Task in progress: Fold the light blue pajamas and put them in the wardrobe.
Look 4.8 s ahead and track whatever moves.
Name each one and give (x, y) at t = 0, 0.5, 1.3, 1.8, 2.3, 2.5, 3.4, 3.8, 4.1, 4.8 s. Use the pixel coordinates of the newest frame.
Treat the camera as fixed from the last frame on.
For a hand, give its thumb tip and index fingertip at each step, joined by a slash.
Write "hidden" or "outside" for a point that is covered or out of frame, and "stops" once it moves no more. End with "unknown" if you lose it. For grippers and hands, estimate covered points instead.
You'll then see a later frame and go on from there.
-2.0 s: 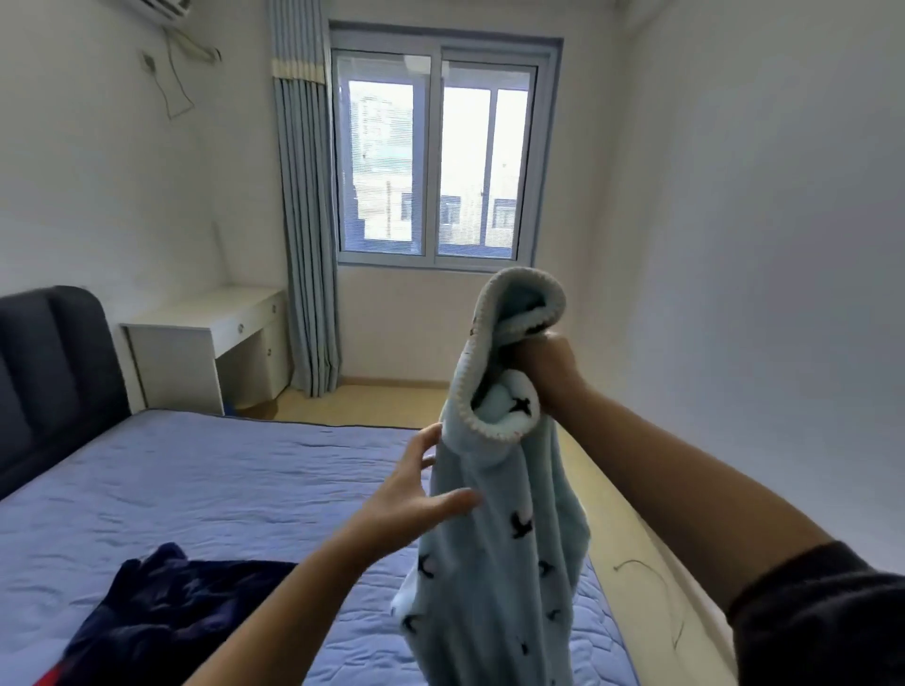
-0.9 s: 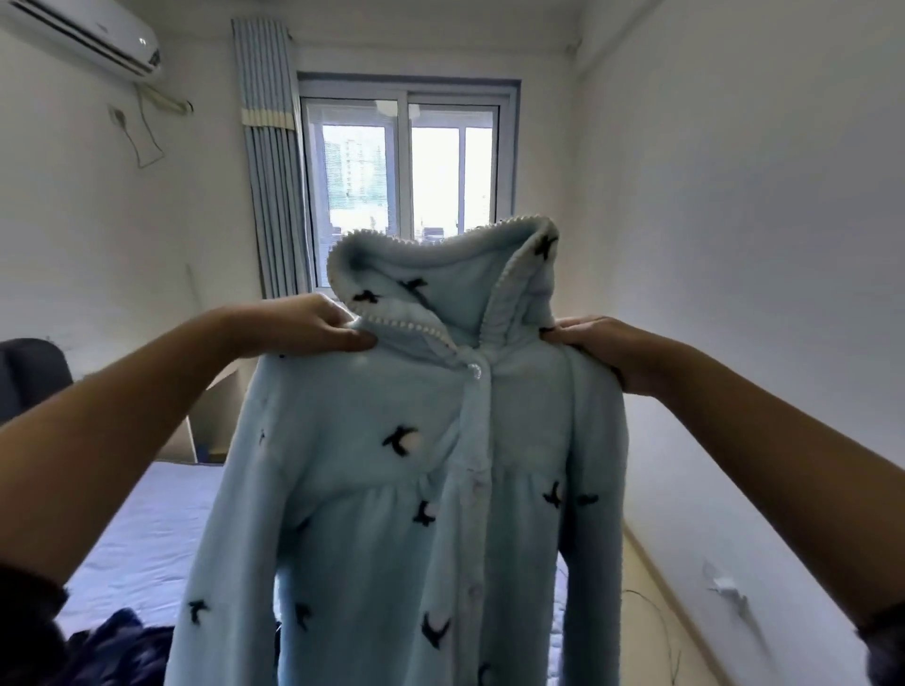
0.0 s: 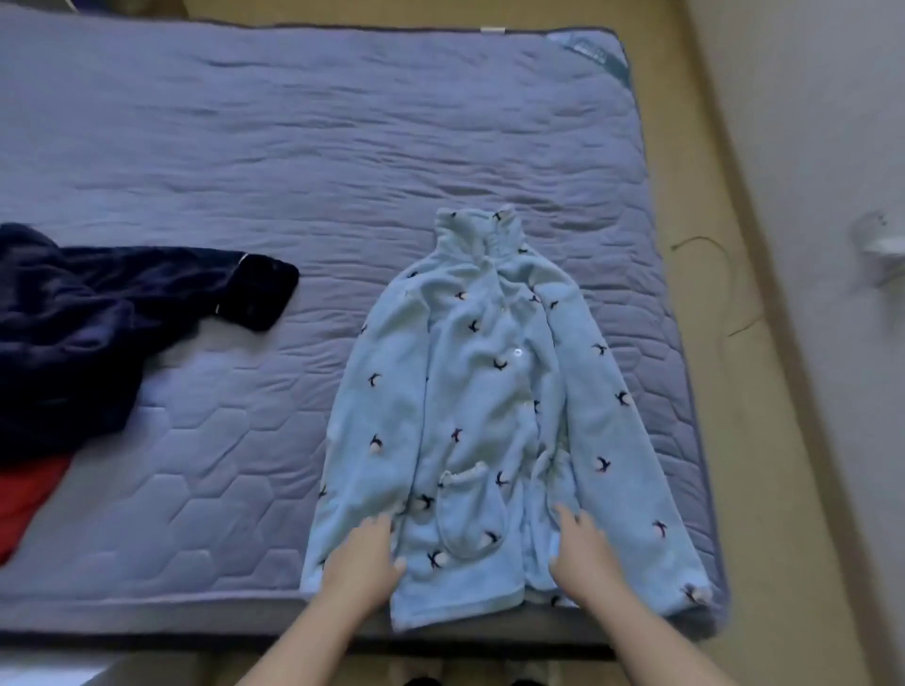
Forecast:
light blue fleece pajama top: (488, 417) (496, 410) (490, 418) (479, 422) (376, 400) (366, 396) (459, 421) (463, 432) (467, 431) (464, 439)
left hand: (403, 550)/(392, 522) (406, 585)/(421, 554) (368, 615)/(375, 585) (340, 545)/(329, 538) (107, 486)/(119, 477) (75, 426)/(103, 415) (378, 594)/(371, 588) (288, 603)/(285, 598) (361, 653)/(362, 612) (313, 646)/(299, 617)
right hand: (557, 547)/(556, 498) (566, 590)/(563, 582) (629, 613)/(620, 607) (436, 526)/(438, 503) (254, 414)/(264, 418) (246, 405)/(243, 401) (455, 542)/(472, 508) (460, 597)/(460, 548) (575, 616)/(577, 551) (437, 610)/(445, 615)

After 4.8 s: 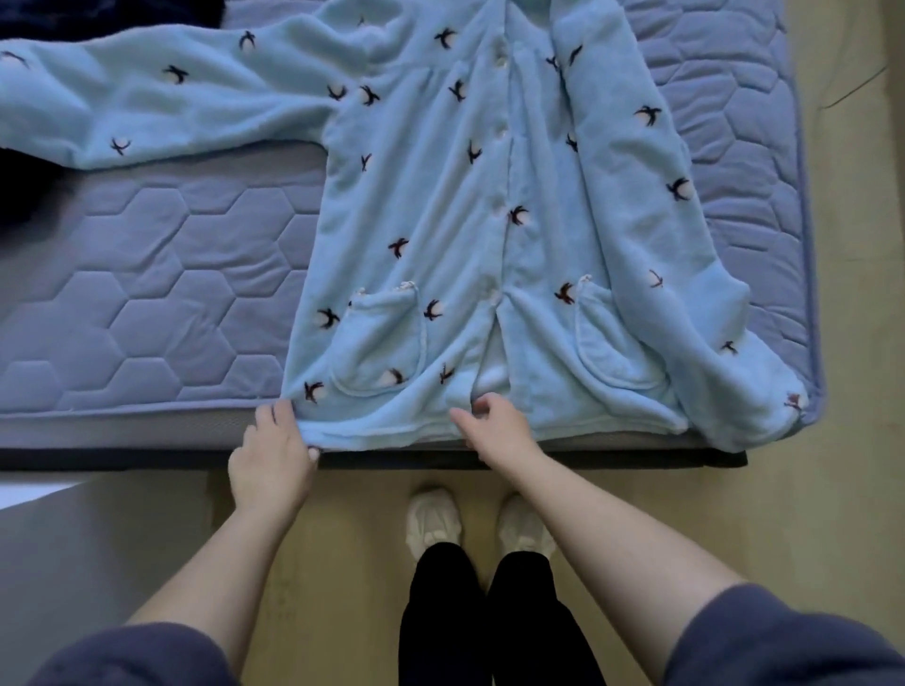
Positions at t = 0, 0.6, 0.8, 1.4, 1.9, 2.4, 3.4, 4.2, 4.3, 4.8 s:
light blue fleece pajama top: (478, 205) (480, 202) (491, 216) (516, 226) (509, 220) (514, 204) (597, 75) (580, 65) (574, 75) (659, 20)
left hand: (304, 452)/(284, 423) (466, 454)/(465, 487) (546, 420)/(553, 431) (527, 416)/(521, 415) (498, 416)/(504, 471) (620, 331)/(626, 342) outside/(668, 14) (703, 23)/outside (741, 80)/(737, 27) (785, 74)/(773, 26)
right hand: (450, 411)/(460, 419) (651, 445)/(684, 420) (690, 419)/(730, 379) (742, 473)/(774, 488) (739, 490)/(731, 487) (717, 371)/(747, 316) (846, 34)/(857, 37) (831, 59)/(818, 41) (900, 87)/(882, 74) outside

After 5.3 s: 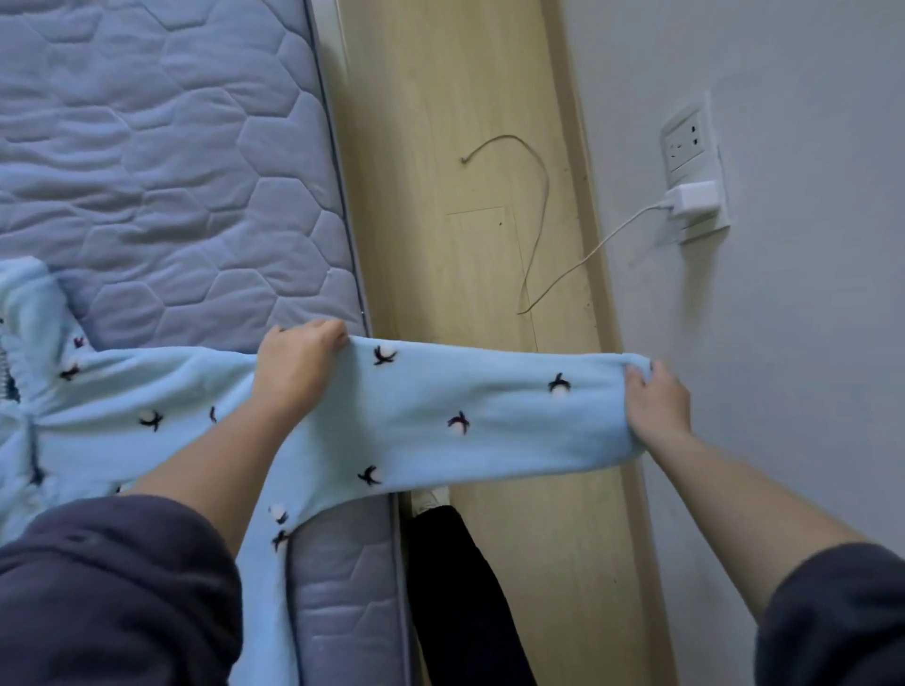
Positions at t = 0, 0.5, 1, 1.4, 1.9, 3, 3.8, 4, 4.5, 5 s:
light blue fleece pajama top: (127, 453) (45, 555) outside outside (39, 662) (43, 664) outside outside outside outside
left hand: (331, 337)/(332, 346) (374, 367)/(378, 365) outside outside (146, 610)/(114, 575) outside outside outside outside outside
right hand: (634, 367)/(644, 376) (563, 354)/(542, 382) (21, 594)/outside (96, 644)/(85, 666) (162, 485)/(125, 442) (143, 614)/(157, 550) outside outside outside outside

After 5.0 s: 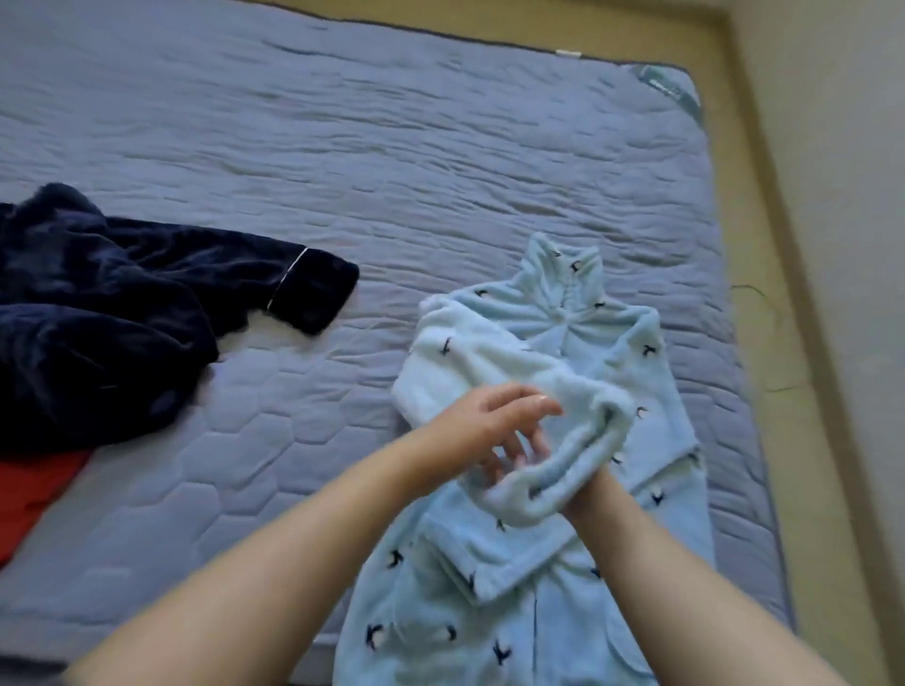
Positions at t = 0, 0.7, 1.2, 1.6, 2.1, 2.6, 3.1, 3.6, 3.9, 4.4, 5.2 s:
light blue fleece pajama top: (544, 474) (547, 475) (529, 445) (534, 439) (544, 463) (554, 476) (552, 476) (553, 474) (562, 478) (584, 569) (633, 505)
left hand: (548, 407)/(558, 414) (422, 388)/(430, 393) (398, 401)/(410, 403) (417, 392)/(419, 393) (489, 467)/(486, 466) (463, 478)/(450, 464) (412, 652)/(358, 621) (366, 676)/(354, 681) (375, 653)/(357, 645) outside (393, 381)/(403, 377)
right hand: (577, 389)/(549, 357) (530, 402)/(536, 385) (455, 297)/(453, 296) (469, 332)/(469, 340) (553, 465)/(553, 465) (658, 533)/(664, 528) (653, 669)/(667, 622) outside outside outside (902, 462)/(899, 458)

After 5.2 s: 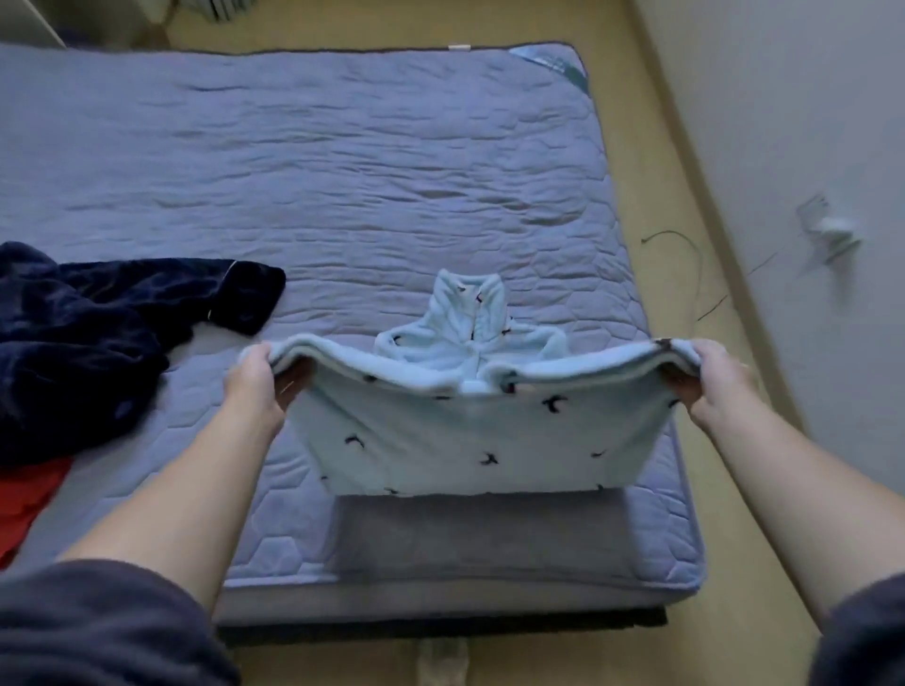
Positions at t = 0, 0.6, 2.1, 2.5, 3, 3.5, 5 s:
light blue fleece pajama top: (478, 410) (471, 359) (465, 459) (466, 451) (465, 461) (474, 459) (450, 431)
left hand: (274, 345)/(286, 342) (413, 423)/(428, 382) (447, 406)/(442, 371) (441, 416)/(436, 386) (364, 431)/(344, 404) (389, 450)/(375, 418) (348, 441)/(370, 443)
right hand: (684, 341)/(687, 339) (528, 423)/(508, 378) (466, 410)/(472, 377) (475, 416)/(476, 385) (549, 404)/(566, 389) (615, 384)/(625, 367) (481, 335)/(485, 335)

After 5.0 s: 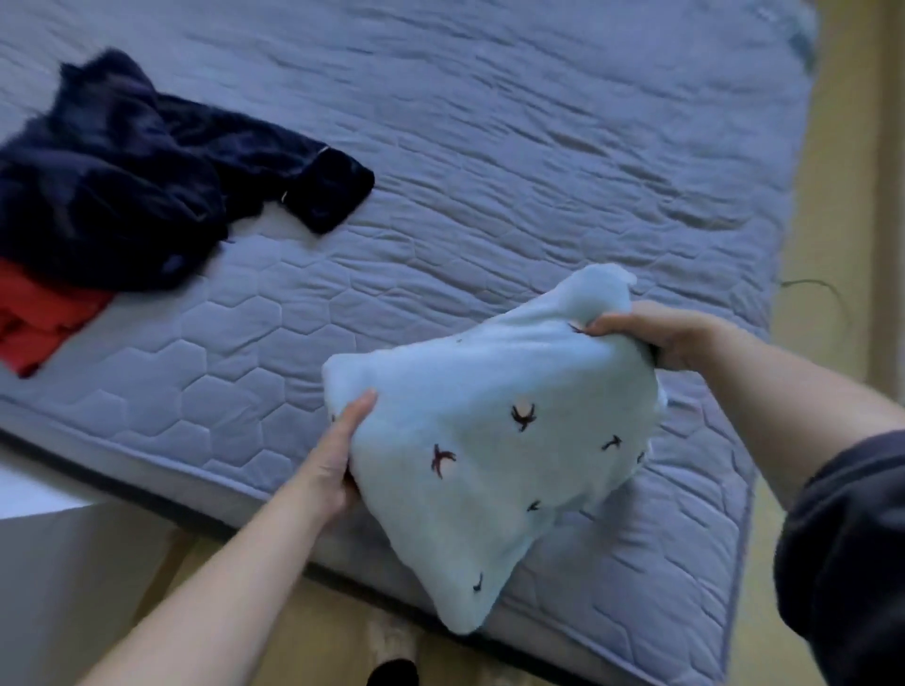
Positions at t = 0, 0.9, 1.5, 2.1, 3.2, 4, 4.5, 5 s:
light blue fleece pajama top: (498, 431) (506, 496) (523, 483) (530, 471) (508, 464) outside hidden hidden
left hand: (380, 398)/(402, 407) (423, 487)/(414, 476) (449, 416)/(452, 417) (485, 399)/(471, 349) (438, 415)/(407, 384) unknown
right hand: (577, 333)/(578, 333) (609, 591)/(609, 571) (633, 488)/(642, 475) (594, 469)/(616, 429) (593, 478)/(634, 456) outside unknown

